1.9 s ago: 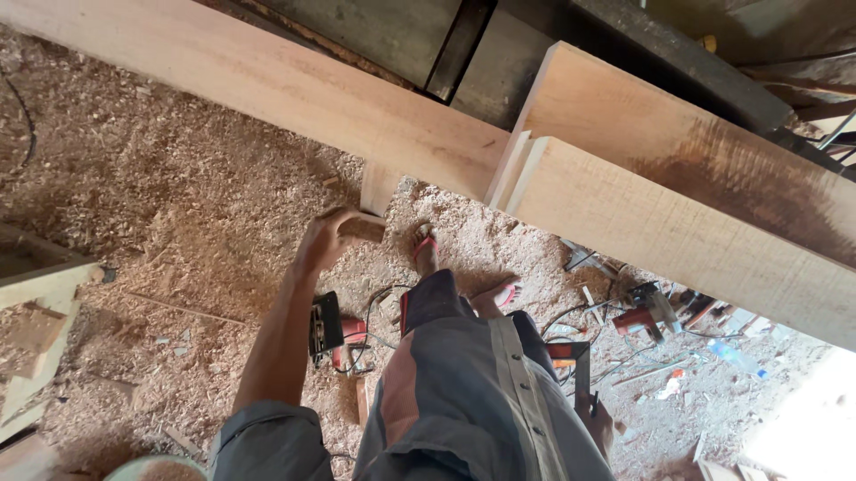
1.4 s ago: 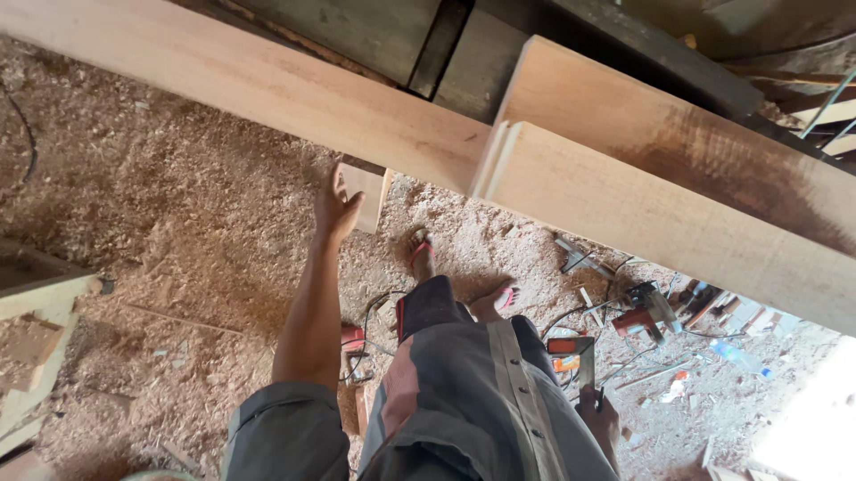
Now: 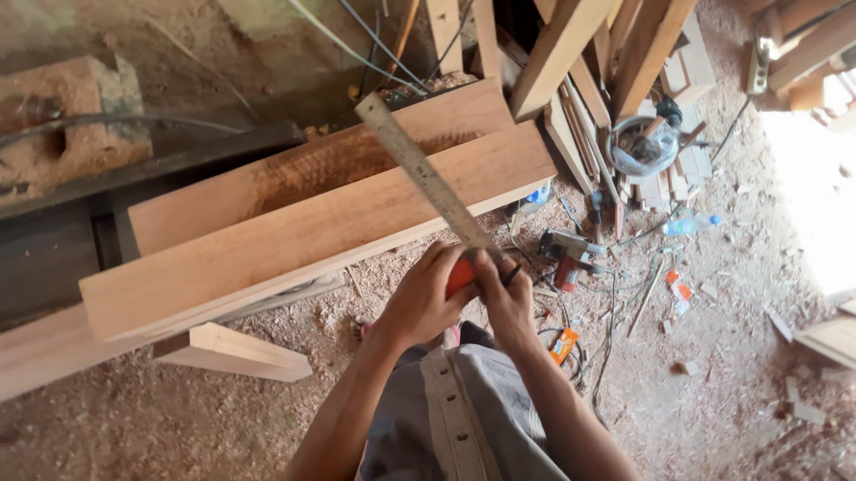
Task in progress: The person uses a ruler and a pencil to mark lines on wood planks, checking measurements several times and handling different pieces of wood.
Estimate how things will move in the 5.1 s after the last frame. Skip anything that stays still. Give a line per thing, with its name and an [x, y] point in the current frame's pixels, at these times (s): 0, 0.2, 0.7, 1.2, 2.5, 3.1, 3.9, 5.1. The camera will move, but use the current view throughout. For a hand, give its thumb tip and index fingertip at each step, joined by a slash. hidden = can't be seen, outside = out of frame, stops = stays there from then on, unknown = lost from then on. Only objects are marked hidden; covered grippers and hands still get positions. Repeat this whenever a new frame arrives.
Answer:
steel try square with orange handle: [441, 196] [465, 175] [472, 151] [470, 148] [467, 144] [473, 142] [485, 134] [487, 131]
black pencil: [511, 274] [528, 247] [521, 228] [521, 225] [535, 202] [566, 206] [541, 206] [546, 145]
left hand: [476, 292]/[468, 246] [485, 267]/[471, 217] [464, 248]/[475, 203] [468, 250]/[470, 204] [464, 253]/[475, 196] [467, 249]/[479, 195] [490, 245]/[492, 195] [480, 241]/[496, 191]
right hand: [482, 262]/[469, 254] [499, 231]/[484, 234] [491, 211]/[480, 216] [491, 209]/[479, 219] [519, 180]/[519, 199] [562, 194]/[542, 208] [516, 196]/[505, 206] [535, 122]/[523, 141]

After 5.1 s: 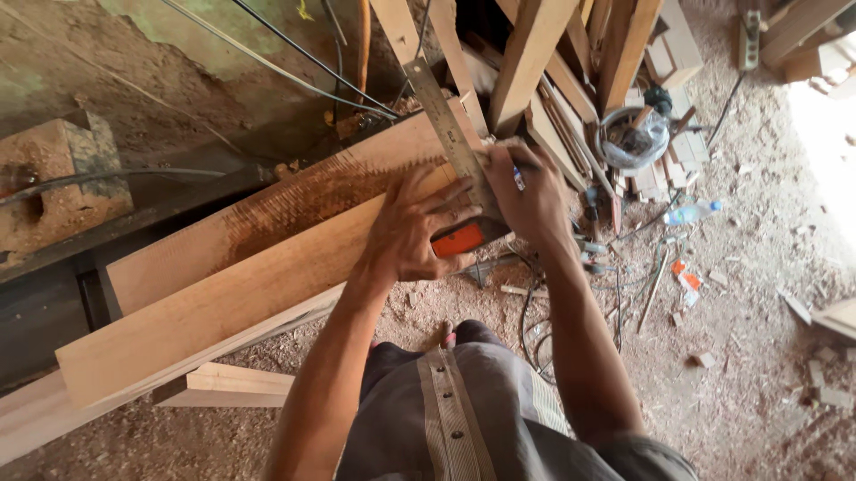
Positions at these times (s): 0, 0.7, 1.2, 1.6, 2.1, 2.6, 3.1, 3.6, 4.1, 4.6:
steel try square with orange handle: [459, 154] [445, 164] [416, 185] [427, 181] [425, 177] [425, 181] [417, 181] [279, 251] [177, 364] [127, 407]
black pencil: [516, 166] [499, 227] [471, 253] [481, 246] [481, 243] [474, 187] [490, 182] [446, 225] [450, 224] [255, 362]
left hand: [462, 265]/[474, 213] [452, 264]/[459, 220] [422, 284]/[426, 238] [431, 280]/[432, 233] [433, 278]/[432, 232] [428, 283]/[433, 229] [423, 292]/[425, 244] [288, 306]/[295, 288] [179, 452]/[189, 432] [189, 440]/[198, 430]
right hand: [502, 146]/[494, 162] [480, 224]/[470, 235] [439, 248]/[438, 259] [449, 241]/[445, 247] [448, 239]/[446, 249] [462, 183]/[461, 176] [471, 170]/[466, 173] [424, 220]/[424, 218] [428, 223]/[424, 221] [242, 377]/[248, 372]

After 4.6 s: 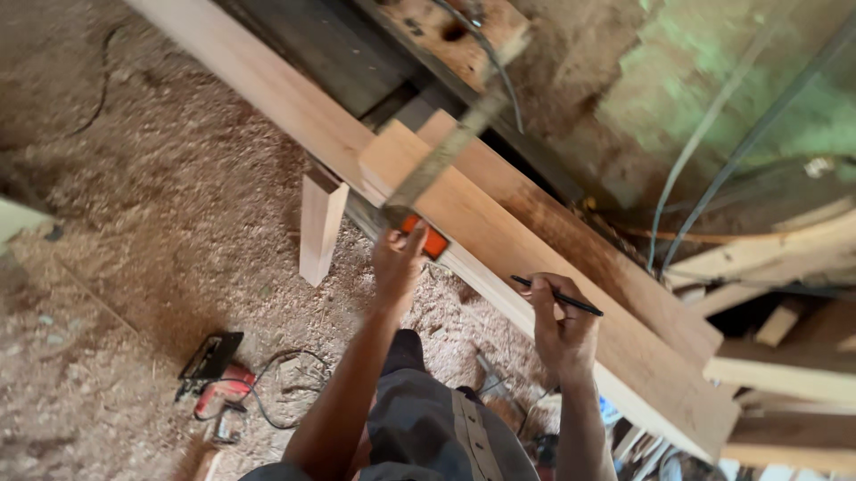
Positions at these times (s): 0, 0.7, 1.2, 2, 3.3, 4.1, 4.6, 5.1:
steel try square with orange handle: [436, 160] [421, 143] [417, 135] [425, 133] [407, 128] [402, 137] [451, 149] [451, 153]
black pencil: [558, 295] [482, 179] [484, 178] [467, 105] [453, 111] [483, 170] [501, 207] [537, 224]
light wooden plank with tenon ends: [535, 274] [535, 274] [535, 274] [535, 274] [535, 274] [535, 274] [539, 257] [541, 231]
left hand: [422, 228]/[420, 225] [404, 198]/[410, 202] [400, 191]/[405, 196] [409, 183]/[409, 188] [392, 178]/[398, 184] [392, 174]/[394, 178] [439, 199]/[443, 206] [428, 211]/[427, 214]
right hand: [539, 287]/[533, 283] [471, 166]/[462, 171] [474, 167]/[467, 170] [443, 102]/[445, 113] [435, 107]/[432, 123] [395, 108]/[412, 110] [466, 228]/[497, 167] [496, 233]/[532, 192]

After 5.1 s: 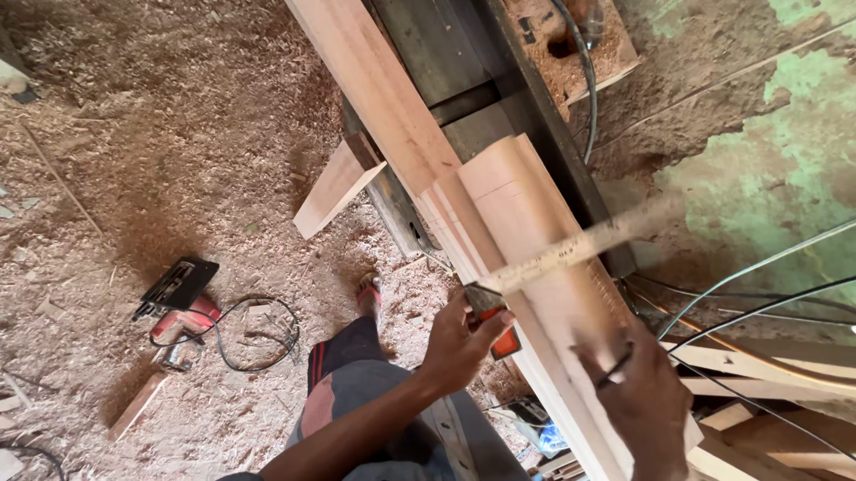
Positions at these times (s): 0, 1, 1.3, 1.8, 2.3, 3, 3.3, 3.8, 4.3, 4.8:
steel try square with orange handle: [555, 257] [510, 177] [514, 172] [518, 172] [528, 165] [505, 176] [623, 300] [675, 442] [692, 479] [700, 477]
black pencil: [615, 367] [551, 261] [554, 253] [574, 241] [498, 165] [651, 233] [607, 425] outside outside outside
light wooden plank with tenon ends: [575, 307] [547, 309] stops
left hand: [509, 316]/[501, 308] [484, 231]/[478, 237] [487, 229]/[481, 233] [490, 228]/[485, 228] [491, 230]/[486, 227] [482, 237]/[480, 229] [609, 401]/[604, 380] outside outside [607, 480]/outside
right hand: [567, 356]/[617, 322] [520, 242]/[526, 240] [522, 236]/[528, 234] [557, 223]/[561, 205] [490, 156]/[487, 174] [625, 216]/[615, 225] [595, 414]/[580, 393] outside/[579, 478] outside/[621, 480] outside

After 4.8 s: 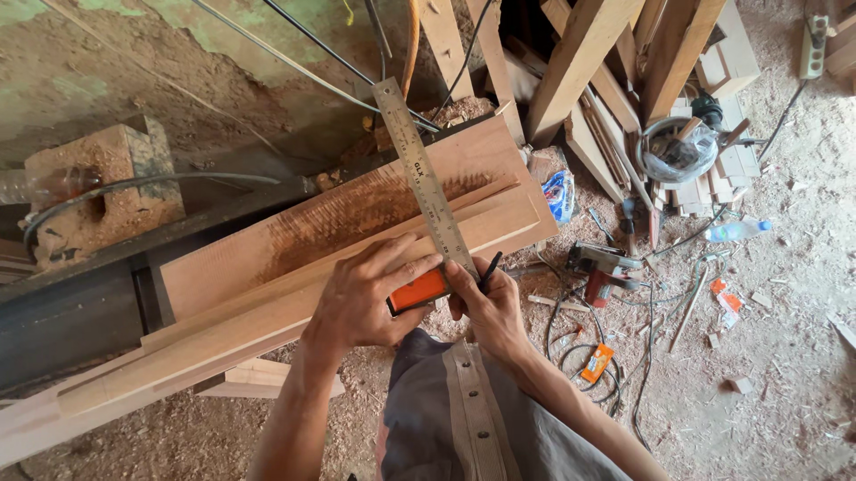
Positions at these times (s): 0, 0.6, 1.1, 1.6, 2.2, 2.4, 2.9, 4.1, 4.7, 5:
steel try square with orange handle: [429, 198] [425, 198] [420, 201] [515, 241] [575, 184] [607, 191] [456, 255] [445, 238] stops
black pencil: [488, 271] [500, 235] [522, 285] [566, 281] [625, 276] [647, 301] [470, 321] [530, 256] [488, 256] [497, 253]
light wooden plank with tenon ends: [305, 302] [305, 302] [305, 302] [318, 301] [351, 293] [327, 310] [328, 331] stops
left hand: [420, 311]/[439, 256] [417, 316]/[431, 260] [411, 317]/[429, 260] [383, 316]/[343, 246] [397, 328]/[361, 249] [376, 346]/[336, 261] [388, 252]/[392, 233] [427, 233]/[409, 197] stops
right hand: [453, 267]/[442, 277] [487, 231]/[481, 224] [521, 251]/[501, 264] [538, 262]/[535, 279] [592, 264]/[574, 245] [625, 278]/[599, 255] [437, 313]/[433, 285] [532, 250]/[520, 248] [483, 248]/[475, 238] [471, 225]/[471, 229]

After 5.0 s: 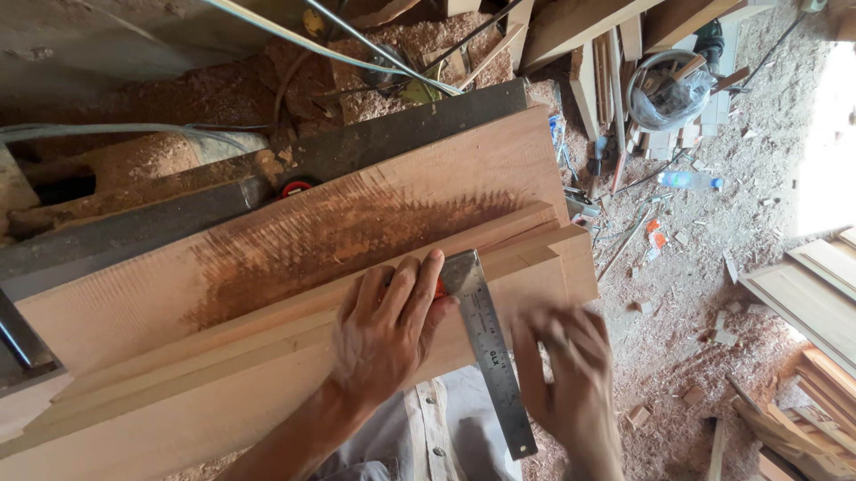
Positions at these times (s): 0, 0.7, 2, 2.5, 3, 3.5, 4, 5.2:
steel try square with orange handle: [487, 338] [401, 329] outside outside outside outside outside hidden
black pencil: [561, 379] [605, 394] [158, 382] [158, 385] [1, 354] [34, 344] [73, 332] hidden
light wooden plank with tenon ends: [297, 386] [297, 386] [297, 386] [297, 386] [297, 386] [297, 386] [297, 386] [339, 285]
left hand: [452, 303]/[435, 251] [417, 337]/[385, 300] [103, 454]/[88, 406] [115, 447]/[92, 401] [123, 437]/[88, 398] [81, 453]/[56, 417] [103, 444]/[55, 428] [474, 390]/[443, 336]
right hand: [527, 325]/[520, 320] [582, 352]/[555, 345] [150, 395]/[129, 364] [146, 396]/[131, 366] outside/[26, 356] [34, 480]/[18, 462] [83, 343]/[123, 353] outside/[332, 479]

